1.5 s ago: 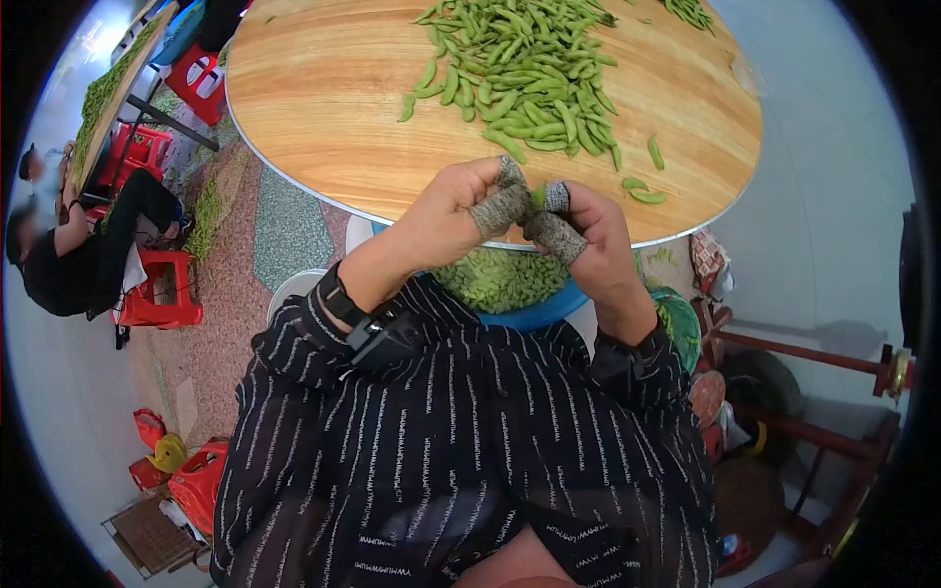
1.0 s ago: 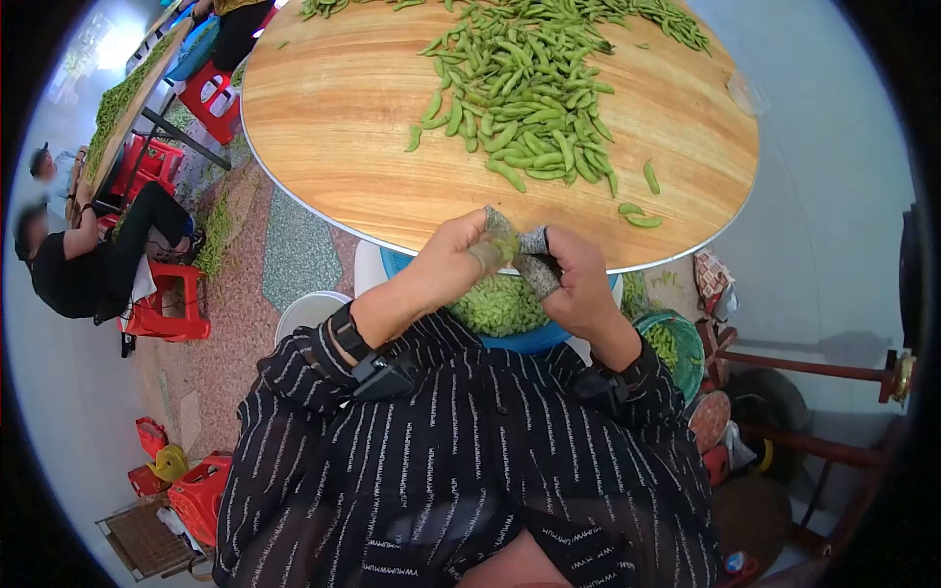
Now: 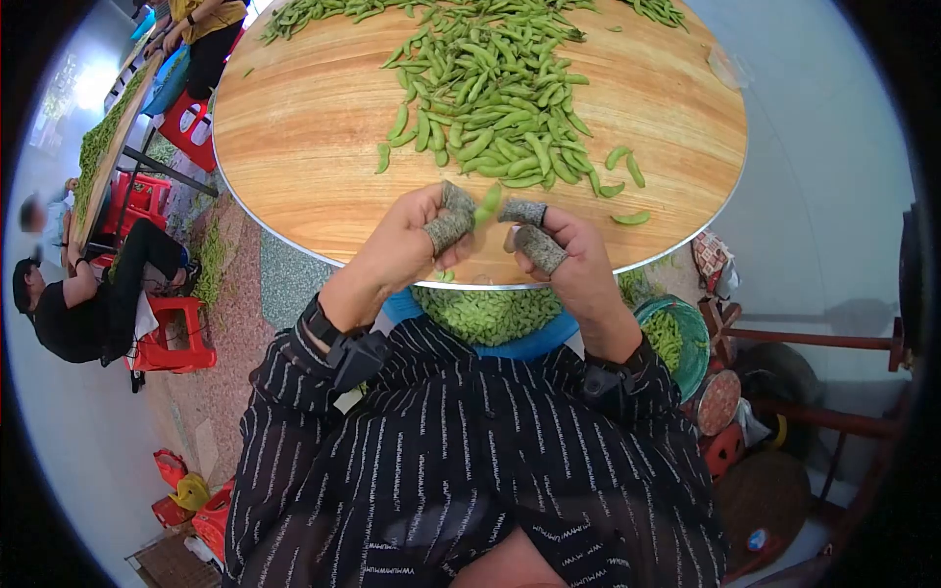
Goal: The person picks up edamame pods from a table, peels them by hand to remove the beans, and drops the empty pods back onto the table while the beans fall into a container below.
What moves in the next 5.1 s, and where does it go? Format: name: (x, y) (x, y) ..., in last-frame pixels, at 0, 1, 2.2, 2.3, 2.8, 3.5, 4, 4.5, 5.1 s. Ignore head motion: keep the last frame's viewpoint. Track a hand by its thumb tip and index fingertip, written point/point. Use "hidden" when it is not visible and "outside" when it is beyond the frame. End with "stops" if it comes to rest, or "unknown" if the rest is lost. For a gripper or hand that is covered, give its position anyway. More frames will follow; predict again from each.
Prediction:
green edamame pod: (487, 207) (499, 233) (491, 235) (490, 244) (495, 238) (493, 234) (498, 237) (497, 220) (503, 224)
left hand: (474, 210)/(472, 219) (487, 237)/(485, 239) (474, 240)/(476, 232) (470, 245)/(468, 230) (478, 250)/(476, 243) (468, 257)/(466, 240) (474, 260)/(475, 245) (494, 223)/(498, 214) (497, 235)/(498, 223)
right hand: (522, 240)/(508, 220) (506, 255)/(497, 239) (501, 251)/(493, 241) (501, 245)/(491, 229) (509, 259)/(496, 243) (508, 251)/(497, 233) (513, 263)/(497, 245) (514, 247)/(517, 237) (522, 248)/(515, 233)

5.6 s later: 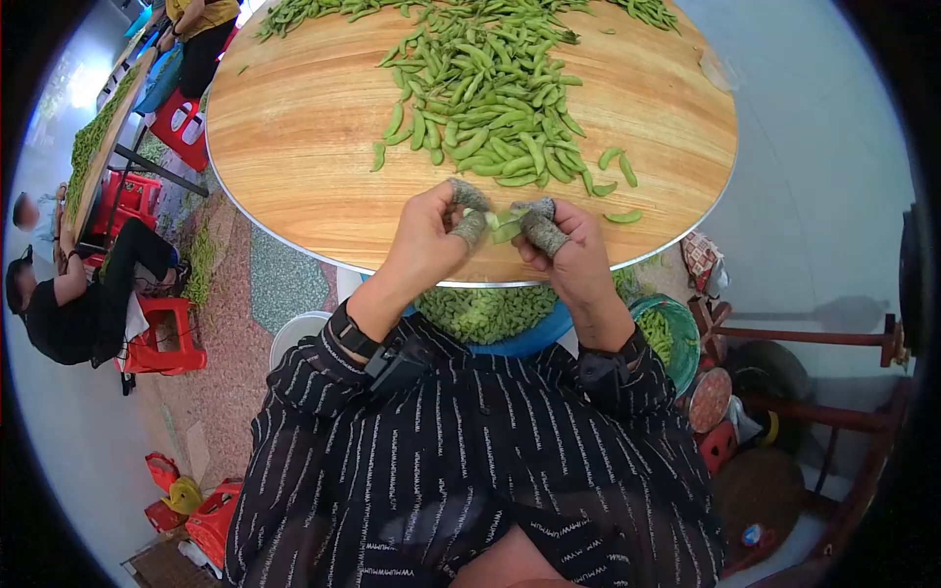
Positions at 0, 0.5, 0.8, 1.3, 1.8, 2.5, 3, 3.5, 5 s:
green edamame pod: (504, 225) (523, 218) (515, 221) (506, 230) (498, 232) (508, 223) (503, 223) (521, 207) (521, 207)
left hand: (478, 222)/(482, 205) (501, 242)/(495, 231) (495, 249)/(496, 236) (497, 265)/(498, 255) (492, 250)/(495, 239) (475, 230)/(485, 229) (470, 227)/(483, 225) (476, 215)/(478, 211) (490, 249)/(491, 229)
right hand: (529, 224)/(520, 217) (533, 231)/(519, 223) (526, 226)/(514, 217) (515, 242)/(514, 245) (503, 245)/(493, 242) (512, 243)/(497, 227) (511, 237)/(503, 229) (506, 250)/(498, 246) (513, 256)/(509, 249)

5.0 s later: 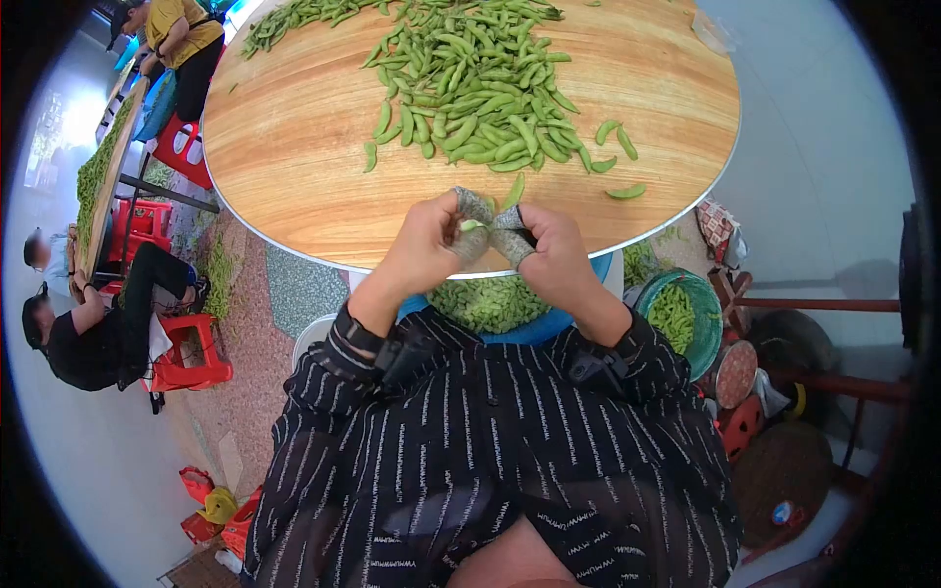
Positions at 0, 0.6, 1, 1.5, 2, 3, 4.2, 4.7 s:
green edamame pod: hidden hidden hidden hidden hidden (494, 151) (488, 188) (493, 189)
left hand: (486, 238)/(486, 218) (459, 236)/(470, 213) (474, 285)/(474, 273) (508, 141)/(509, 132) (483, 132)/(494, 118) (480, 157)/(479, 137) (473, 218)/(464, 202) (480, 216)/(463, 190)
right hand: (512, 243)/(507, 236) (503, 244)/(492, 237) (611, 214)/(604, 205) (601, 210)/(591, 198) (590, 203)/(579, 176) (527, 179)/(523, 148) (506, 216)/(494, 199) (504, 203)/(499, 191)

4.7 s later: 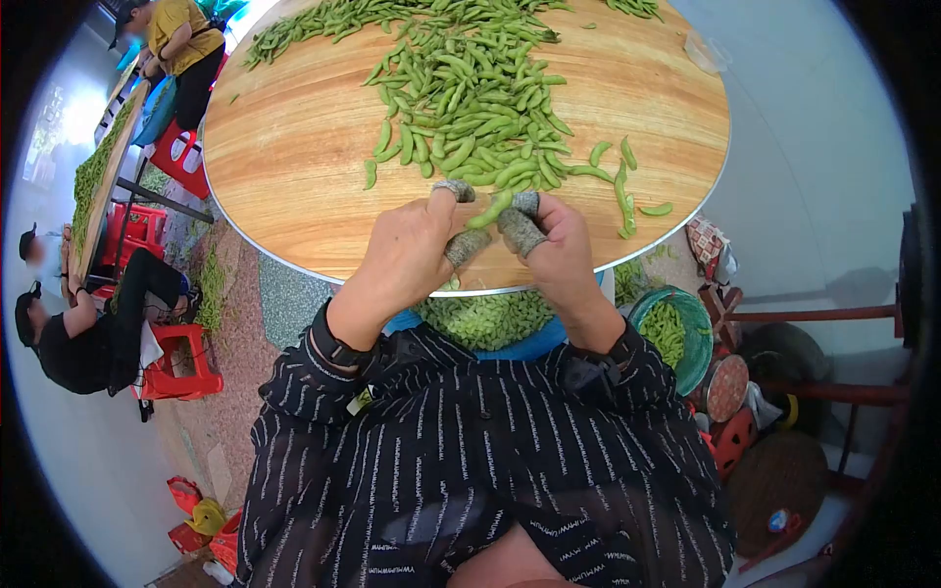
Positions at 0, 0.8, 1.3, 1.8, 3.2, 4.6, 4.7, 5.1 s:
green edamame pod: (491, 210) (480, 220) (483, 236) (471, 217) hidden hidden hidden hidden
green edamame pod: hidden hidden hidden hidden (509, 205) (499, 223) stops
left hand: (479, 235)/(463, 211) (442, 197)/(468, 232) (477, 226)/(481, 228) (466, 217)/(469, 213) (505, 211)/(496, 186) (493, 252)/(489, 241) (489, 244)/(487, 245) (468, 202)/(490, 231)
right hand: (501, 223)/(497, 212) (490, 237)/(485, 224) (490, 247)/(484, 244) (486, 236)/(486, 229) (538, 196)/(524, 183) (507, 238)/(500, 222) (505, 237)/(498, 223) (520, 228)/(508, 220)

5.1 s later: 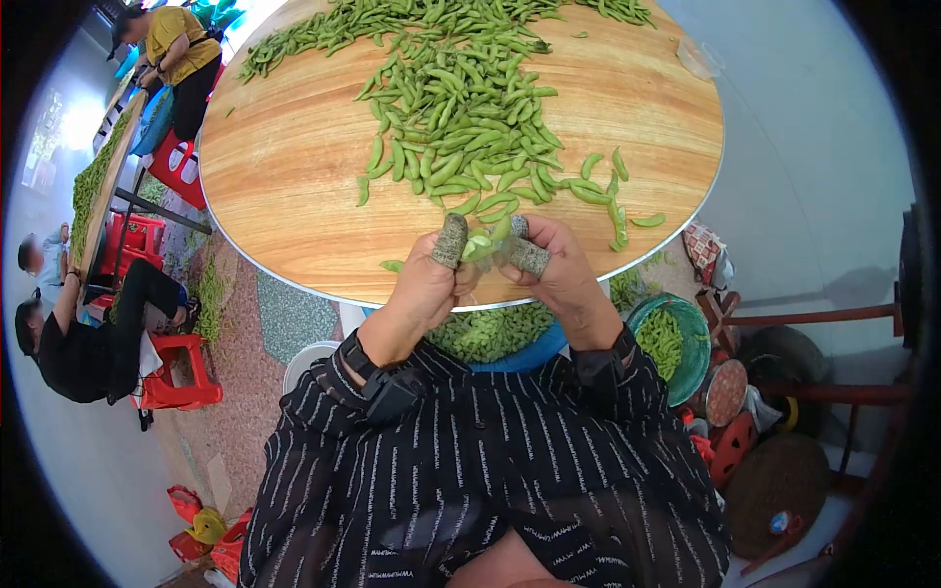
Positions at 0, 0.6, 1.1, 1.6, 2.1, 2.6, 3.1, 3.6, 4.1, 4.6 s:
green edamame pod: hidden (487, 244) (486, 254) (482, 276) (503, 239) (503, 254) (501, 263) (505, 253) (494, 257) hidden
left hand: (458, 221)/(480, 248) (480, 269)/(487, 259) (490, 264)/(482, 228) (450, 255)/(465, 228) (491, 257)/(490, 237) (483, 275)/(487, 250) (483, 292)/(482, 259) (509, 277)/(497, 272) (500, 275)/(502, 265) (474, 259)/(488, 239)
right hand: (508, 246)/(497, 238) (504, 252)/(499, 243) (509, 263)/(506, 257) (555, 247)/(547, 232) (541, 262)/(535, 246) (530, 264)/(519, 263) (519, 268)/(512, 268) (513, 268)/(506, 266) (516, 274)/(508, 260) (532, 244)/(525, 231)

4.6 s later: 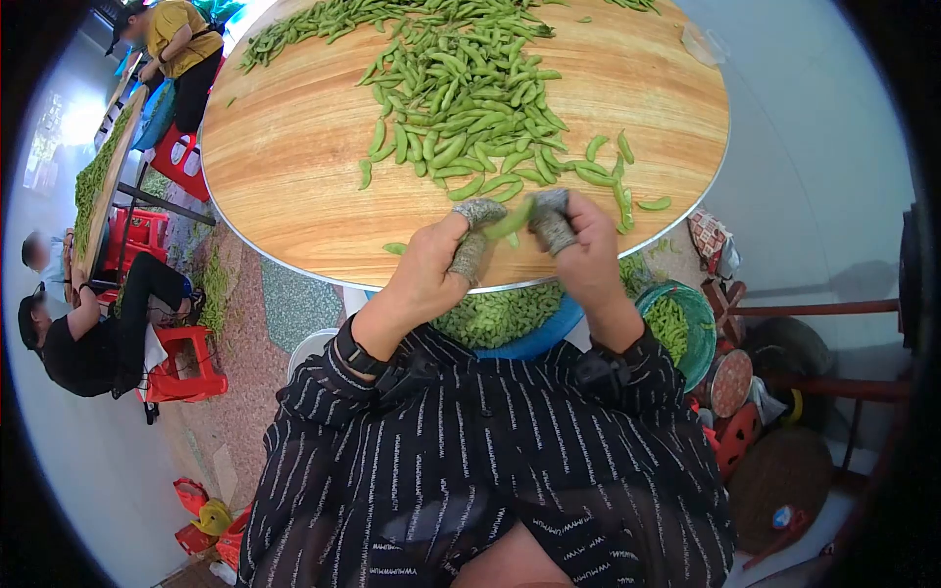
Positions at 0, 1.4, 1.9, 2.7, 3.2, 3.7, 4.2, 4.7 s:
green edamame pod: (509, 222) (469, 226) hidden hidden hidden hidden hidden hidden
green edamame pod: hidden hidden (484, 229) (491, 234) (491, 225) (491, 223) (490, 228) (467, 218)
left hand: (477, 239)/(492, 219) (450, 214)/(447, 205) (471, 266)/(462, 241) (470, 268)/(480, 243) (478, 260)/(479, 233) (486, 245)/(477, 228) (477, 261)/(478, 226) (448, 200)/(461, 225)
right hand: (536, 225)/(529, 211) (485, 256)/(474, 241) (503, 246)/(497, 244) (494, 250)/(491, 249) (495, 242)/(491, 236) (499, 242)/(495, 231) (496, 243)/(489, 239) (477, 234)/(472, 229)

